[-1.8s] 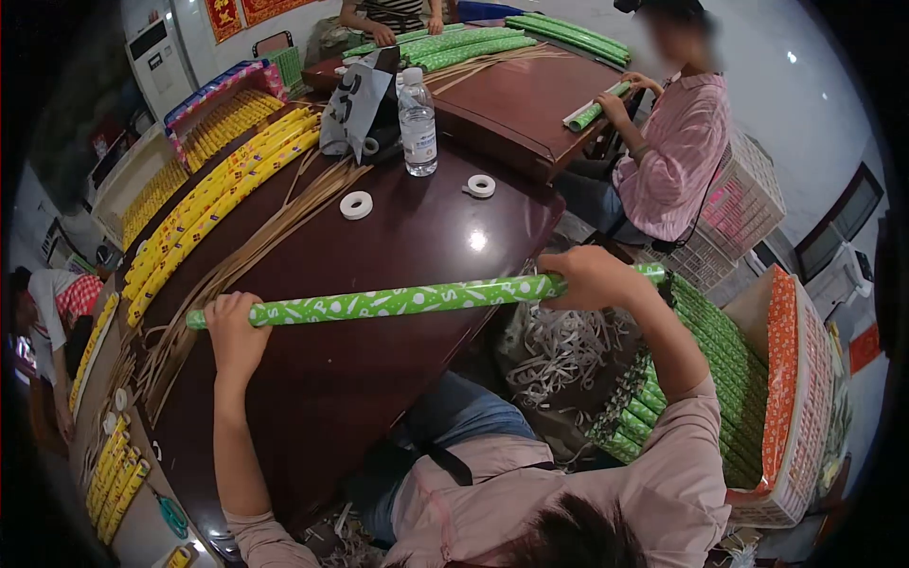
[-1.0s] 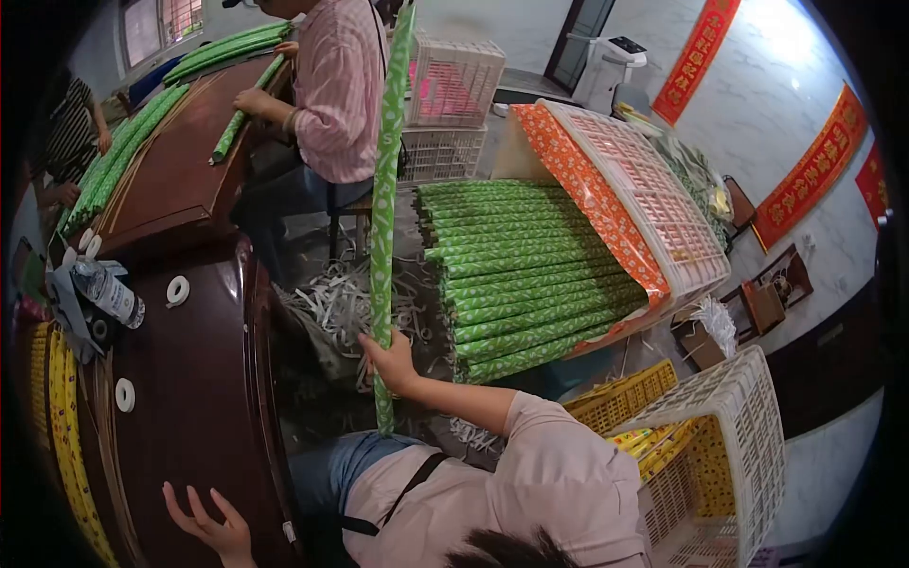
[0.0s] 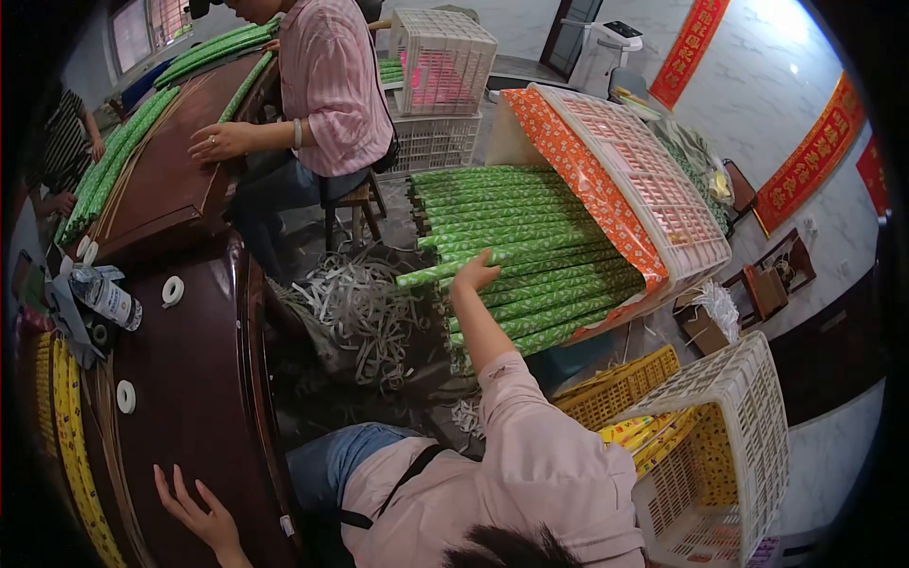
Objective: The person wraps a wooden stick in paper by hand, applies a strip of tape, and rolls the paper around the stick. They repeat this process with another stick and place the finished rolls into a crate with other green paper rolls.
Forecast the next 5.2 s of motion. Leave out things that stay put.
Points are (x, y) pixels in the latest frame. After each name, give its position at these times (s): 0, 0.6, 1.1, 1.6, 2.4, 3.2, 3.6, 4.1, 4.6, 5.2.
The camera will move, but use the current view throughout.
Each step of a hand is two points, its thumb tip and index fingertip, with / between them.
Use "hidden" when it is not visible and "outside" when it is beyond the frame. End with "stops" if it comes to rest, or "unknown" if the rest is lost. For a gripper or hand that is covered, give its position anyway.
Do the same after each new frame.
finished green patterned paper roll: (508, 254) (522, 252) (530, 250) hidden hidden hidden hidden hidden hidden hidden
right hand: (490, 247)/(498, 264) (514, 248)/(533, 262) (525, 245)/(552, 264) unknown

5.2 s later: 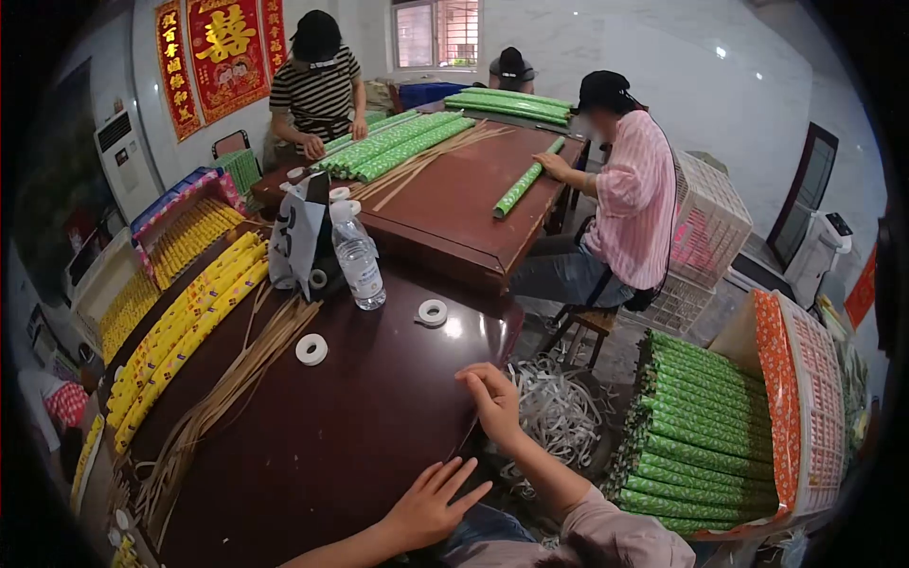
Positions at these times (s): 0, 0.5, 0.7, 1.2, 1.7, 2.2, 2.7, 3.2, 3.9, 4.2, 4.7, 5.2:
green patterned paper roll with loose white flap: hidden hidden hidden hidden hidden hidden (608, 138) (608, 138) (608, 138) (491, 334) (454, 381) (361, 461)
green patterned paper sheet curled around a stick: hidden hidden hidden hidden hidden hidden (626, 143) (626, 143) (626, 143) (514, 350) (484, 389) (409, 464)
left hand: (467, 506)/(492, 484) (457, 508)/(471, 488) (459, 510)/(469, 493) (453, 510)/(464, 494) (452, 511)/(464, 494) (452, 510)/(463, 495) (461, 514)/(479, 499) (462, 514)/(481, 501) (351, 382)/(386, 360) (457, 373)/(452, 367) (447, 422)/(433, 405) (323, 522)/(312, 493)
right hand: (469, 377)/(459, 377) (409, 403)/(411, 401) (409, 404)/(412, 400) (415, 401)/(415, 400) (413, 401)/(413, 399) (412, 401)/(413, 399) (469, 378)/(459, 372) (517, 364)/(508, 360) (629, 302)/(606, 311) (504, 311)/(485, 319) (476, 369)/(468, 365) (385, 469)/(384, 458)

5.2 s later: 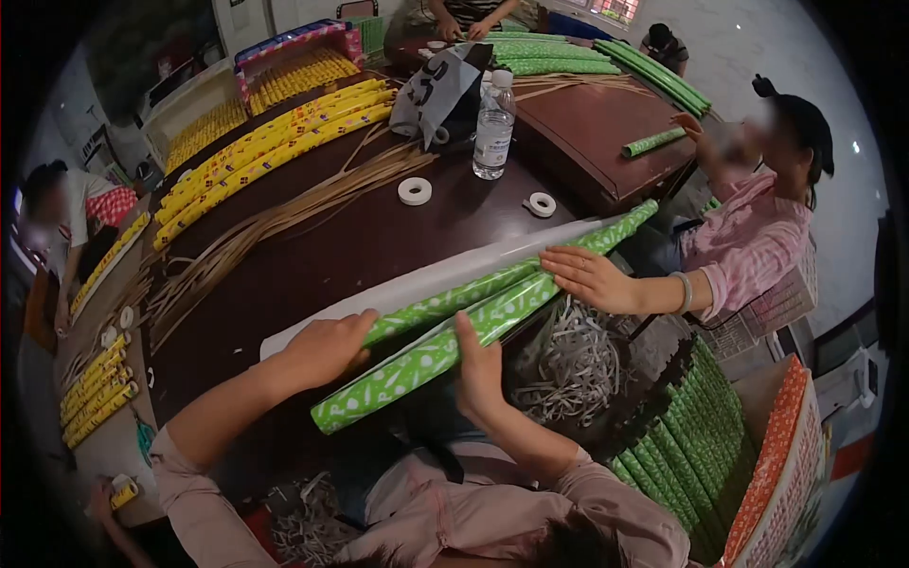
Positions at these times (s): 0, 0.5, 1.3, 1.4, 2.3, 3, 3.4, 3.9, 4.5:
green patterned paper roll with loose white flap: (462, 288) (369, 303) (340, 297) (335, 294) (339, 282) (337, 267) (334, 269) (335, 269) (334, 259)
green patterned paper sheet curled around a stick: (490, 318) (397, 349) (358, 335) (353, 331) (384, 322) (379, 339) (367, 342) (361, 349) (361, 349)
left hand: (364, 354)/(368, 320) (267, 396)/(266, 362) (251, 364)/(254, 336) (252, 358)/(254, 332) (247, 355)/(250, 326) (247, 339)/(241, 313) (254, 334)/(242, 316) (256, 336)/(244, 319) (246, 332)/(238, 311)
right hand: (462, 316)/(458, 309) (318, 383)/(316, 387) (267, 374)/(269, 382) (278, 369)/(276, 376) (362, 371)/(349, 343) (331, 383)/(318, 371) (326, 387)/(311, 369) (406, 187)/(411, 182) (439, 219)/(452, 215)

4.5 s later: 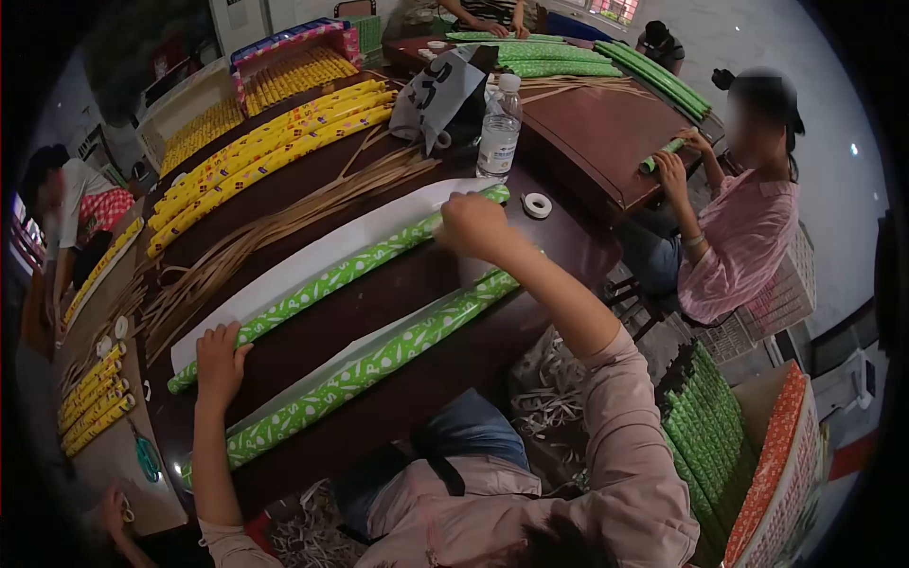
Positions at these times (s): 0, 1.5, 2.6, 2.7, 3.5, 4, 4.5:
green patterned paper roll with loose white flap: (334, 271) (314, 261) stops
green patterned paper sheet curled around a stick: (361, 371) (359, 370) (343, 381) (344, 379) (356, 400) (347, 404) (346, 358)
left hand: (244, 346)/(235, 325) (237, 326)/(215, 299) (310, 418)/(311, 397) (307, 425)/(306, 399) (323, 475)/(324, 454) (316, 450)/(310, 419) (287, 418)/(286, 388)
right hand: (443, 231)/(457, 226) (387, 376)/(372, 347) (397, 375)/(377, 361) (400, 367)/(383, 357) (410, 363)/(397, 366) (429, 394)/(431, 364) (420, 365)/(417, 332)

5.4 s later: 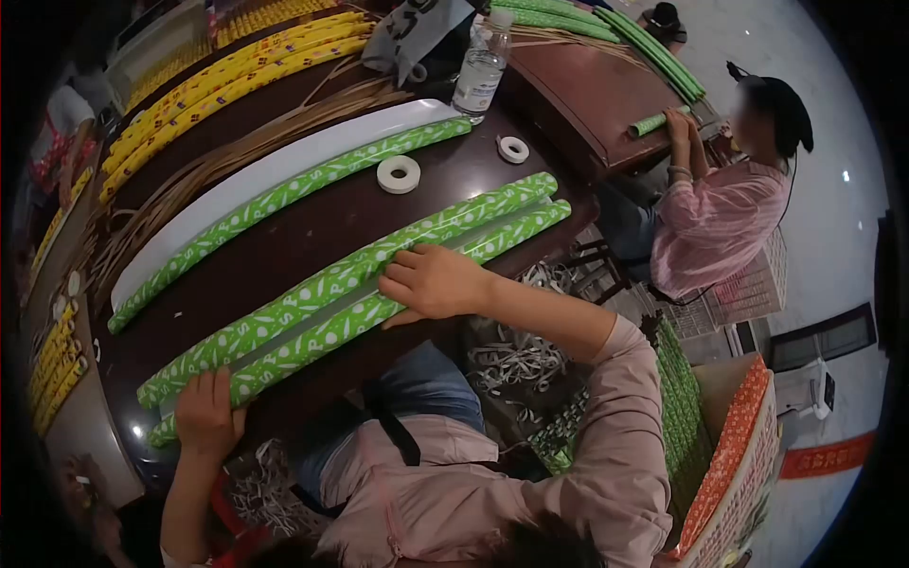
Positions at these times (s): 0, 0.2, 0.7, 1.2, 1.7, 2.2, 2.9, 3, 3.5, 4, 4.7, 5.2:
green patterned paper sheet curled around a stick: (352, 298) (350, 295) (330, 307) (310, 316) (309, 316) (349, 294) (365, 273) (363, 278) (357, 299) (353, 306) (348, 310) (347, 314)
left hand: (234, 402)/(221, 367) (236, 398)/(225, 367) (223, 409)/(199, 380) (213, 418)/(198, 387) (157, 388)/(183, 373) (206, 415)/(196, 390) (183, 407)/(173, 381) (184, 410)/(175, 384) (202, 420)/(191, 395) (205, 423)/(194, 401) (211, 430)/(199, 405) (211, 430)/(198, 406)
right hand: (391, 319)/(391, 284) (390, 321)/(388, 281) (417, 295)/(412, 257) (418, 293)/(409, 259) (424, 291)/(417, 261) (410, 293)/(406, 263) (409, 293)/(413, 257) (411, 291)/(418, 258) (416, 299)/(411, 269) (405, 313)/(393, 277) (356, 347)/(332, 318) (354, 348)/(332, 319)

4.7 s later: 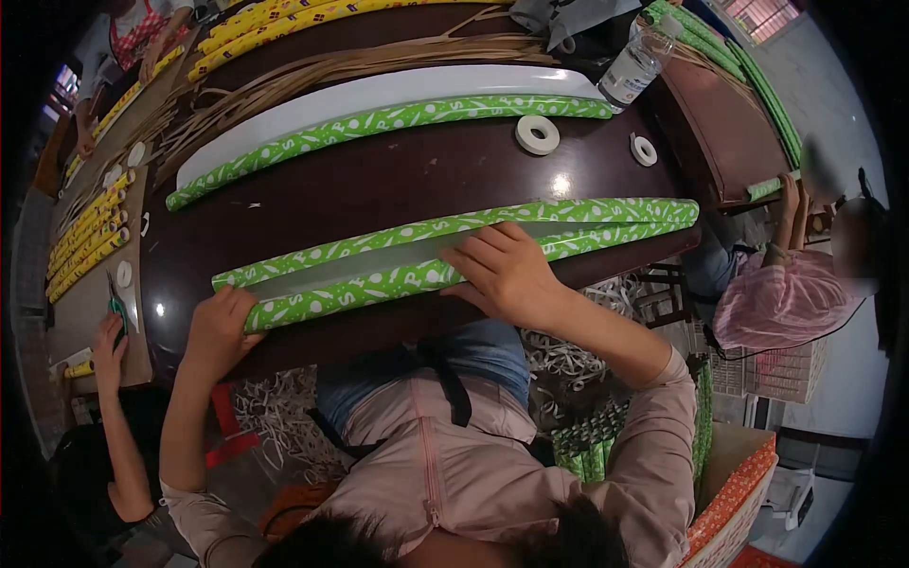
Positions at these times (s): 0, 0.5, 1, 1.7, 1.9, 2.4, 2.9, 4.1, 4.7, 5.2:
green patterned paper sheet curled around a stick: (457, 253) (456, 256) (463, 253) (455, 246) (457, 251) (425, 249) (456, 254) (482, 239) (492, 258) (505, 253)
left hand: (254, 336)/(251, 307) (255, 336)/(250, 308) (254, 335)/(252, 307) (234, 313)/(231, 277) (247, 316)/(245, 286) (254, 313)/(249, 282) (267, 329)/(262, 292) (244, 299)/(241, 263) (261, 328)/(261, 299) (271, 328)/(276, 294)
right hand: (456, 293)/(446, 256) (455, 294)/(446, 257) (455, 298)/(450, 248) (543, 255)/(571, 223) (546, 262)/(564, 223) (550, 253)/(566, 218) (550, 255)/(559, 219) (576, 247)/(595, 216) (587, 256)/(601, 223) (594, 210)/(602, 205)

